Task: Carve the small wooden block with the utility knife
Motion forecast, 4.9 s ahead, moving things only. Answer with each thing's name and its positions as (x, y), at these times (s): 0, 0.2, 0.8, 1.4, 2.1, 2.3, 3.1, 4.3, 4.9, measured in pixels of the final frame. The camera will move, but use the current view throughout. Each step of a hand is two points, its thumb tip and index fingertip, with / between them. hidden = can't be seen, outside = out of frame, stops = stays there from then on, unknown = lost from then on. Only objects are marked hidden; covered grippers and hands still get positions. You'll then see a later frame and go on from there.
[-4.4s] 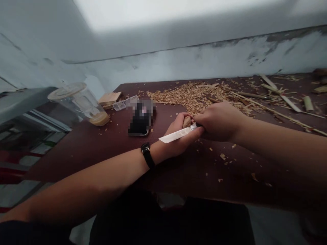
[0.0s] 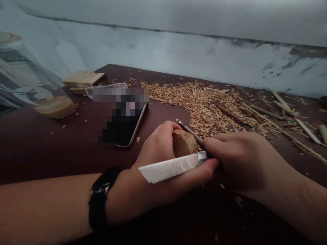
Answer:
round wooden block: (184, 144) (181, 135) (182, 133) (179, 131) (194, 152) (195, 150) (191, 142) (179, 150) (181, 138)
yellow utility knife: (203, 157) (202, 148) (206, 148) (204, 146) (200, 168) (200, 164) (198, 151) (198, 143) (194, 147)
left hand: (218, 164)/(181, 137) (218, 152)/(180, 135) (214, 159)/(183, 135) (221, 151)/(182, 135) (224, 189)/(210, 138) (225, 181)/(211, 140) (226, 162)/(215, 154) (212, 147)/(195, 143) (210, 155)/(191, 137)
right hand: (214, 163)/(220, 165) (216, 154)/(222, 160) (213, 155)/(221, 163) (208, 150)/(217, 162) (210, 165)/(208, 170) (207, 167)/(208, 168) (218, 153)/(211, 160) (214, 153)/(207, 161) (211, 147)/(210, 154)

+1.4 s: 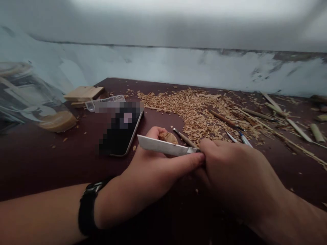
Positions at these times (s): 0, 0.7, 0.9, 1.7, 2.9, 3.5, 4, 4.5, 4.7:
round wooden block: (169, 140) (184, 158) (184, 157) (180, 149) (170, 157) (172, 146) (169, 146) (174, 148) (171, 143)
yellow utility knife: (195, 152) (193, 174) (193, 169) (191, 156) (190, 149) (187, 153) (191, 150) (189, 155) (190, 151)
left hand: (207, 156)/(173, 143) (209, 192)/(199, 144) (210, 185)/(200, 146) (211, 166)/(202, 159) (199, 153)/(185, 150) (198, 161)/(182, 144) (199, 155)/(176, 146) (199, 165)/(181, 142) (199, 160)/(178, 143)
right hand: (199, 155)/(208, 166) (201, 170)/(201, 175) (199, 172)/(201, 173) (209, 158)/(203, 165) (206, 157)/(200, 166) (203, 152)/(202, 159) (212, 156)/(207, 166) (199, 159)/(203, 162) (207, 153)/(206, 161)

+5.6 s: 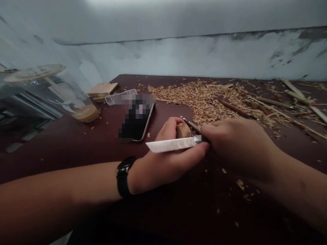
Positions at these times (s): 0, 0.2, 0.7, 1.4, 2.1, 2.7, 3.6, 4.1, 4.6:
round wooden block: (183, 131) (179, 128) (177, 130) (177, 131) (180, 133) (178, 138) (179, 128) (174, 131) (174, 131)
yellow utility knife: (198, 140) (197, 137) (200, 138) (197, 141) (200, 129) (238, 85) (225, 98) (219, 104) (218, 106)
left hand: (207, 144)/(188, 130) (207, 140)/(185, 129) (211, 147)/(184, 132) (209, 144)/(186, 131) (212, 139)/(194, 132) (190, 145)/(205, 127) (179, 109)/(177, 102) (136, 111)/(137, 108) (138, 115)/(141, 112)
right hand: (211, 141)/(211, 144) (214, 142)/(213, 148) (216, 145)/(218, 154) (214, 146)/(212, 153) (197, 135)/(207, 138) (224, 95)/(227, 91) (214, 105)/(217, 100) (211, 110)/(212, 104) (211, 111)/(212, 107)

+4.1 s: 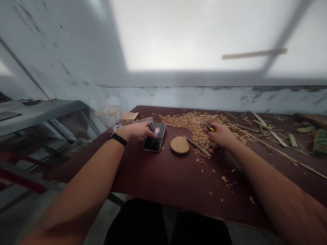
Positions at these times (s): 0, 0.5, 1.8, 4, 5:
left hand: (154, 132)/(153, 130) (155, 135)/(155, 133) (153, 134)/(153, 134) (151, 126)/(149, 122) (192, 155)/(184, 136)

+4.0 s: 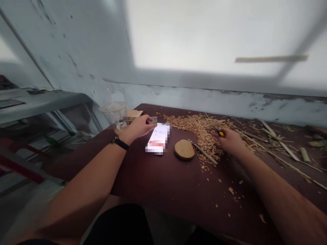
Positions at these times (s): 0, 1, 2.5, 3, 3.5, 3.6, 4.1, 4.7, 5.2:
round wooden block: (184, 150) (187, 150) (182, 160) (183, 155) (181, 156) (180, 155) stops
yellow utility knife: (219, 132) (217, 132) hidden hidden hidden (213, 127) (216, 138) (211, 138) (207, 136)
left hand: (155, 126)/(153, 122) (199, 162)/(191, 140) (191, 174)/(194, 147) (187, 170)/(190, 141) (176, 136)/(191, 137) (175, 132)/(191, 137) (177, 131)/(191, 137) stops

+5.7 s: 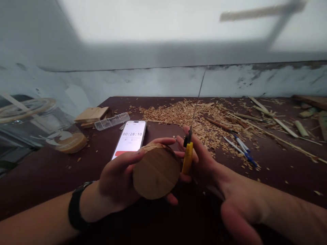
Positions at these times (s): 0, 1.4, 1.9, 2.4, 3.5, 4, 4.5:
round wooden block: (156, 171) (159, 172) hidden hidden (157, 181) (150, 165) (149, 171)
yellow utility knife: (190, 140) (164, 134) hidden hidden (164, 142) (190, 130) hidden
left hand: (146, 149)/(176, 141) (148, 165)/(174, 148) unknown
right hand: outside/(184, 128) (177, 183)/(175, 145) (181, 178)/(203, 177) (199, 199)/(229, 204) (181, 161)/(175, 158) (195, 147)/(188, 148) unknown

